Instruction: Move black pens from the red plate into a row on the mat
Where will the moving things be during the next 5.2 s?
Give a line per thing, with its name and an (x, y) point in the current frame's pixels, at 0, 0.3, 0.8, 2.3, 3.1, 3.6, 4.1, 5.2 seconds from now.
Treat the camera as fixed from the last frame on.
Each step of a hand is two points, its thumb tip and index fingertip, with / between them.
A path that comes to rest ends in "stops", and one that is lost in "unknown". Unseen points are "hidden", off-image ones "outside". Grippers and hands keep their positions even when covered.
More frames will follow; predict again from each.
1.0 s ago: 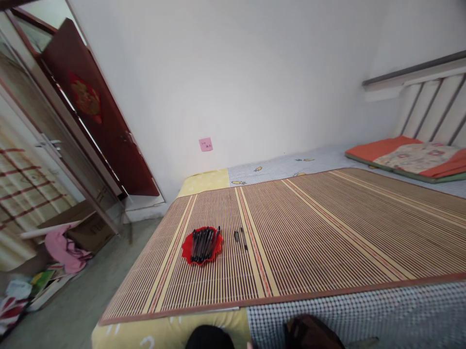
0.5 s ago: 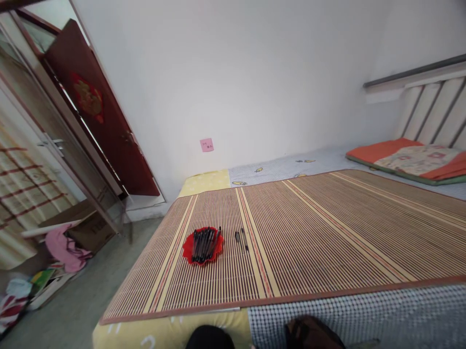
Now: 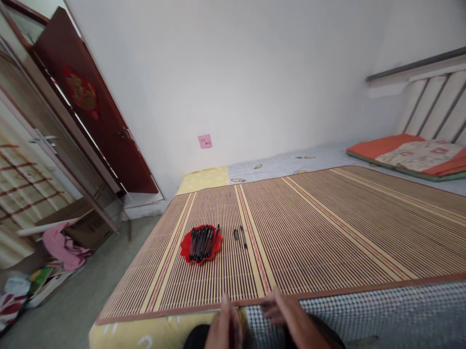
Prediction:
pen cap: (236, 235) (236, 235) (236, 235) (236, 235) (236, 235) (239, 230) hidden (243, 223)
left hand: (237, 304)/(236, 334) (168, 248)/(204, 283) (218, 231)/(229, 254) (228, 235)/(234, 235) (231, 230)/(239, 230) (233, 226)/(241, 227) unknown
right hand: (274, 292)/(265, 306) (357, 230)/(312, 254) (288, 221)/(286, 246) (244, 234)/(244, 231) (243, 245)/(242, 240) (251, 241)/(249, 236) (252, 238)/(249, 233) (256, 227)/(255, 233)

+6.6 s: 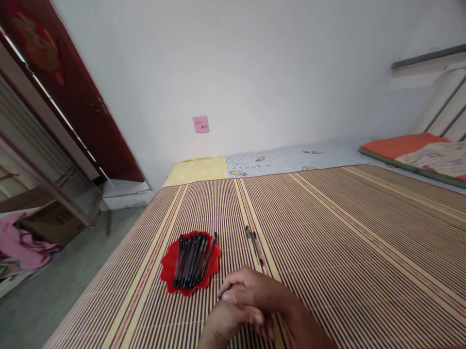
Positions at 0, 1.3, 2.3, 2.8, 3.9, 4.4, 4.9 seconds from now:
black pen: (210, 254) (259, 277) (261, 277) (246, 281) stops
pen cap: hidden (264, 253) (267, 251) (287, 239) (255, 232) (253, 231) (248, 228)
left hand: (263, 318)/(265, 328) (251, 265)/(256, 279) (266, 272)/(266, 284) (249, 263)/(246, 264) (241, 261)/(240, 262) stops
right hand: (226, 300)/(220, 301) (262, 244)/(266, 249) (265, 246)/(268, 260) (281, 237)/(279, 238) (258, 236)/(255, 232) (255, 235)/(254, 232) (244, 235)/(245, 224)

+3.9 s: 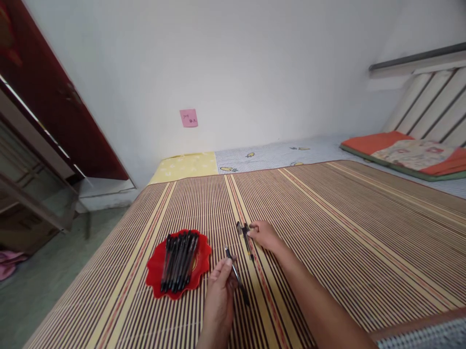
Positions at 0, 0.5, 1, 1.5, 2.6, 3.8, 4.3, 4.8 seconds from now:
black pen: (237, 277) (237, 276) (238, 276) (239, 273) (244, 269) (245, 268) (268, 278) (267, 279)
left hand: (232, 259)/(231, 259) (232, 259)/(231, 259) (232, 259)/(231, 258) (232, 259)/(232, 256) (244, 261)/(244, 259) (243, 259)/(243, 260) (272, 281)/(268, 288) (269, 275)/(263, 281)
right hand: (248, 232)/(246, 228) (246, 231)/(245, 228) (235, 231)/(236, 220) (252, 250)/(251, 260) (242, 291)/(247, 293) (251, 274)/(250, 294) (268, 250)/(273, 262) (269, 256)/(263, 262)

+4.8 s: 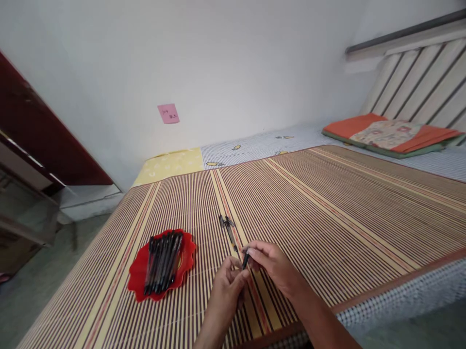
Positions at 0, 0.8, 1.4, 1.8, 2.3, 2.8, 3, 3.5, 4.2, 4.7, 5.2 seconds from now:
black pen: (242, 271) (240, 287) (239, 289) (243, 286) (242, 301) (227, 278) (227, 278) (236, 283) (242, 283) (248, 267) (241, 238)
thin pen refill: hidden hidden hidden hidden (268, 239) (249, 250) (249, 250) (255, 256) hidden hidden hidden
left hand: (248, 266)/(244, 273) (245, 264)/(251, 279) (244, 263)/(250, 282) (245, 264)/(252, 283) (252, 273)/(255, 291) (242, 263)/(235, 273) (241, 261)/(237, 271) (241, 260)/(245, 272) (242, 262)/(247, 253) (236, 260)/(233, 247) (223, 255)/(222, 253)
right hand: (247, 248)/(243, 254) (245, 252)/(243, 257) (246, 255)/(245, 257) (249, 246)/(246, 250) (277, 219)/(277, 223) (260, 229)/(258, 233) (261, 229)/(257, 232) (258, 231)/(255, 235) (235, 257)/(236, 261) (243, 244)/(245, 251) (234, 225)/(239, 229)

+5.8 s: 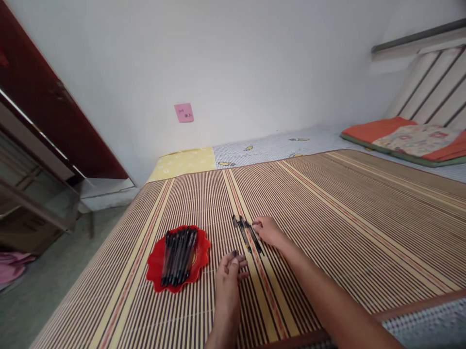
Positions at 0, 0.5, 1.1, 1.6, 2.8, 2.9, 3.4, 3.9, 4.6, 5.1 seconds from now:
black pen: hidden hidden hidden hidden (188, 256) (188, 256) (237, 245) (252, 272) (247, 276) (240, 274)
pen cap: hidden hidden hidden hidden hidden hidden (254, 235) (258, 250) (267, 209) (246, 216)
right hand: (254, 225)/(251, 228) (257, 234)/(250, 229) (254, 231)/(249, 232) (255, 230)/(251, 231) (189, 242)/(188, 245) (190, 243)/(191, 245) (252, 240)/(250, 234) (253, 255)/(254, 256) (264, 211)/(263, 213) (246, 213)/(249, 218)

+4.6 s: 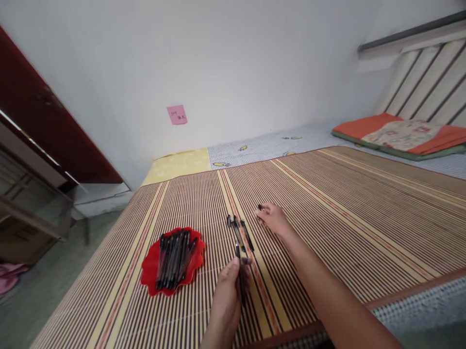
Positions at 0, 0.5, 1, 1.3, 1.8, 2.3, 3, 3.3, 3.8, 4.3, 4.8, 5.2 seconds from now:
black pen: (240, 275) (233, 274) (235, 272) (235, 272) (234, 272) (245, 281) (242, 281) (239, 281) (242, 282) (239, 284) (225, 285) (228, 287)
pen cap: (259, 208) (240, 217) (243, 216) stops
thin pen refill: hidden hidden hidden hidden hidden hidden hidden hidden (246, 239) (243, 246) (262, 238) (245, 250)
left hand: (241, 256)/(249, 263) (233, 255)/(231, 253) (233, 256)/(232, 253) (233, 256)/(229, 253) (239, 259)/(232, 260) (244, 261)/(246, 261) (244, 260)/(244, 267) (244, 258)/(243, 269) (244, 259)/(247, 268) (242, 259)/(242, 270) (238, 256)/(239, 269) (242, 261)/(236, 274)
right hand: (257, 211)/(257, 213) (240, 214)/(243, 219) (250, 217)/(251, 224) (253, 217)/(251, 223) (229, 246)/(234, 249) (236, 245)/(239, 251) (237, 243)/(239, 250) (237, 242)/(239, 250) (247, 233)/(245, 235) (242, 245)/(244, 249) (268, 221)/(271, 226) (247, 233)/(249, 238)

